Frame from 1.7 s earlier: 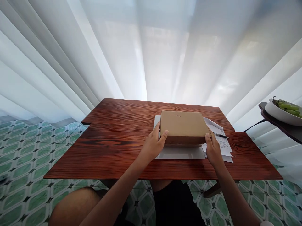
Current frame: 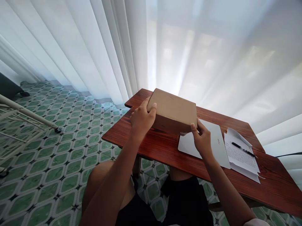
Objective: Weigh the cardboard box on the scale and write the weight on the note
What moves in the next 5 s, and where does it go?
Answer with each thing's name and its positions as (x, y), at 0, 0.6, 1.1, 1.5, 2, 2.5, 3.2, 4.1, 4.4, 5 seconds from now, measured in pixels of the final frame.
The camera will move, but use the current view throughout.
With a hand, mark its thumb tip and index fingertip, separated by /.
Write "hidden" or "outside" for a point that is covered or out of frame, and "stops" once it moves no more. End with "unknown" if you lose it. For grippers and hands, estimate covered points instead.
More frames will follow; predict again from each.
brown cardboard box: (172, 111) (165, 118) (165, 118) (164, 120) (163, 121) (159, 119) stops
black pen: (244, 150) (244, 150) (244, 150) (244, 150) (244, 150) (244, 150) (244, 150) (242, 149) (252, 147) (276, 170)
left hand: (154, 104)/(150, 97) (147, 109)/(144, 103) (147, 111)/(145, 105) (144, 113)/(142, 110) (143, 114)/(143, 106) (199, 154)/(196, 156) (197, 175)/(197, 178) (251, 187)/(259, 179) (249, 184)/(256, 178) (249, 185)/(250, 176)
right hand: (192, 124)/(194, 115) (181, 127)/(183, 119) (180, 130)/(182, 122) (176, 129)/(181, 121) (176, 131)/(179, 121) (200, 146)/(195, 147) (262, 171)/(249, 178) (249, 153)/(247, 151) (253, 152)/(254, 153) (254, 158)/(255, 165)

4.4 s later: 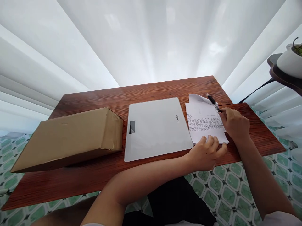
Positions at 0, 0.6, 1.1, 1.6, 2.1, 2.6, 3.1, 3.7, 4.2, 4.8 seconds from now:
black pen: (217, 107) (240, 127) (235, 126) (235, 125) stops
left hand: (216, 154)/(223, 143) (217, 154)/(218, 142) stops
right hand: (219, 113)/(221, 112) (218, 121)/(221, 127) (213, 122)/(217, 129) (212, 122)/(217, 130) (213, 121)/(218, 129) stops

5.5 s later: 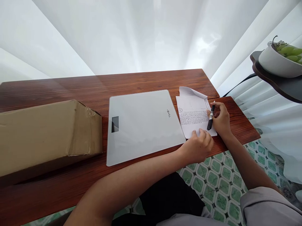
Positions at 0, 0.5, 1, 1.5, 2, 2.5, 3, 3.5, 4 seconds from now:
black pen: (211, 116) (203, 114) (202, 112) (202, 113) (201, 114) (200, 117) (199, 115) (199, 114) (197, 119)
left hand: (208, 148)/(208, 136) (208, 147)/(207, 138) (207, 148)/(206, 138) (206, 150)/(210, 143) (178, 170)/(184, 162) (127, 178)/(130, 181) (115, 171)/(111, 180) (111, 174)/(105, 186) (91, 176)/(93, 173)
right hand: (209, 110)/(211, 105) (207, 113)/(208, 106) (205, 113)/(205, 108) (208, 111)/(205, 108) (209, 110)/(206, 107) (209, 110)/(206, 107) (210, 110)/(207, 107) (211, 109)/(210, 107) (218, 106)/(221, 106)

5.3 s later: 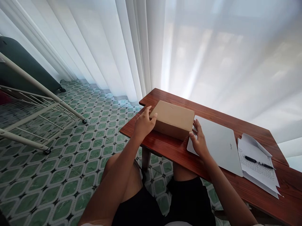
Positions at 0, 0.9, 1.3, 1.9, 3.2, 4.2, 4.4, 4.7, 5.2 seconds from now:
brown cardboard box: (173, 119) (172, 119) (172, 119) (172, 118) (233, 129) (232, 137) stops
left hand: (156, 114)/(152, 107) (155, 114)/(152, 110) (154, 114)/(152, 110) (151, 113)/(151, 108) (212, 121)/(209, 115) (211, 130)/(208, 124) (211, 131)/(208, 125) (210, 131)/(206, 125) (188, 134)/(189, 129)
right hand: (189, 132)/(196, 119) (186, 132)/(190, 120) (183, 133)/(189, 120) (186, 133)/(192, 118) (249, 149)/(252, 134) (249, 155)/(250, 142) (248, 156)/(249, 142) (247, 156)/(252, 142) (266, 169)/(255, 163)

